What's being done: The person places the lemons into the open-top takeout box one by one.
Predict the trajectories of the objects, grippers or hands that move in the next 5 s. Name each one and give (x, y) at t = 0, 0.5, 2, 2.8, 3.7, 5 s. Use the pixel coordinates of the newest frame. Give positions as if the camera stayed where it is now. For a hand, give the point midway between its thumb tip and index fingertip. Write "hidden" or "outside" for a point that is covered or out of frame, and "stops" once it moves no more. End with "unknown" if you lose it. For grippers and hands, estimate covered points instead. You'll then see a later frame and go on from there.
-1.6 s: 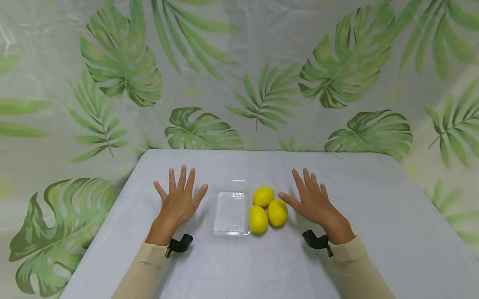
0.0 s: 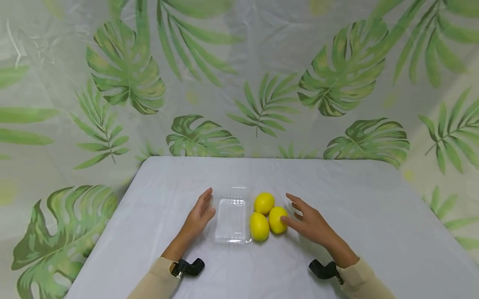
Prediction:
yellow lemon: (278, 220) (278, 220) (276, 219) (279, 219) (280, 216) (268, 214)
right hand: (286, 205) (282, 211) (275, 217) (278, 216) (280, 213) (268, 211)

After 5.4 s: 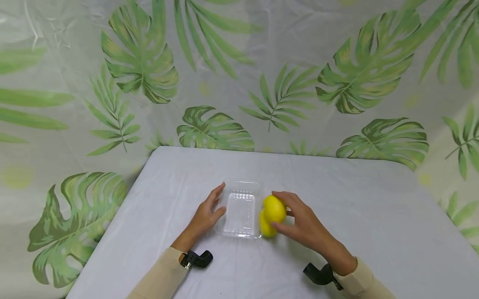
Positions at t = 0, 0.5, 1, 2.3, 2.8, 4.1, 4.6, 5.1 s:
yellow lemon: (275, 210) (269, 209) (260, 208) (250, 213) (244, 215) (234, 223) stops
right hand: (274, 208) (267, 207) (260, 207) (250, 212) (245, 216) (243, 221) (242, 219) (245, 217)

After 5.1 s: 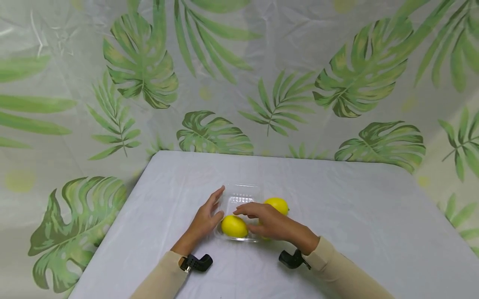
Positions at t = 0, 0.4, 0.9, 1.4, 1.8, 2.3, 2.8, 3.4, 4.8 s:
yellow lemon: (276, 207) (276, 207) (276, 207) (276, 207) (276, 207) (276, 207) (275, 207) (278, 206) (256, 197)
right hand: (244, 220) (250, 214) (264, 207) (275, 204) (277, 205) (277, 207) (276, 207) (278, 205) (258, 197)

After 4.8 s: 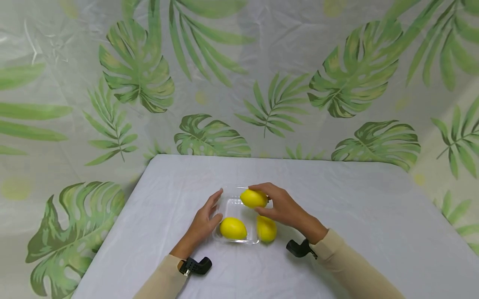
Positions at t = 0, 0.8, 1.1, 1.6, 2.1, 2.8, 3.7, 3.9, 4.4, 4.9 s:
yellow lemon: (254, 199) (239, 206) (239, 208) stops
right hand: (255, 199) (240, 205) (239, 206) (239, 208) (239, 210) (245, 208) (259, 208) (262, 209) (266, 213) (266, 222)

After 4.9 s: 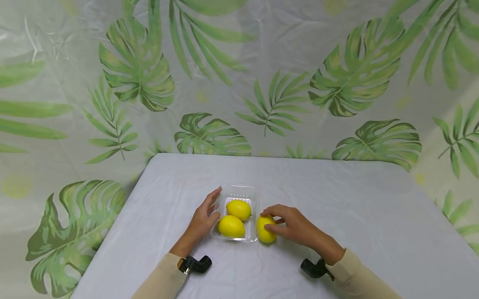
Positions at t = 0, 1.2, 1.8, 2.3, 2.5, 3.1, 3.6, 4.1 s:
yellow lemon: (266, 229) (270, 218) (262, 203) (253, 195) (251, 194) (248, 195) stops
right hand: (266, 221) (269, 214) (261, 202) (252, 193) (251, 193) (246, 193) (248, 193) (263, 191)

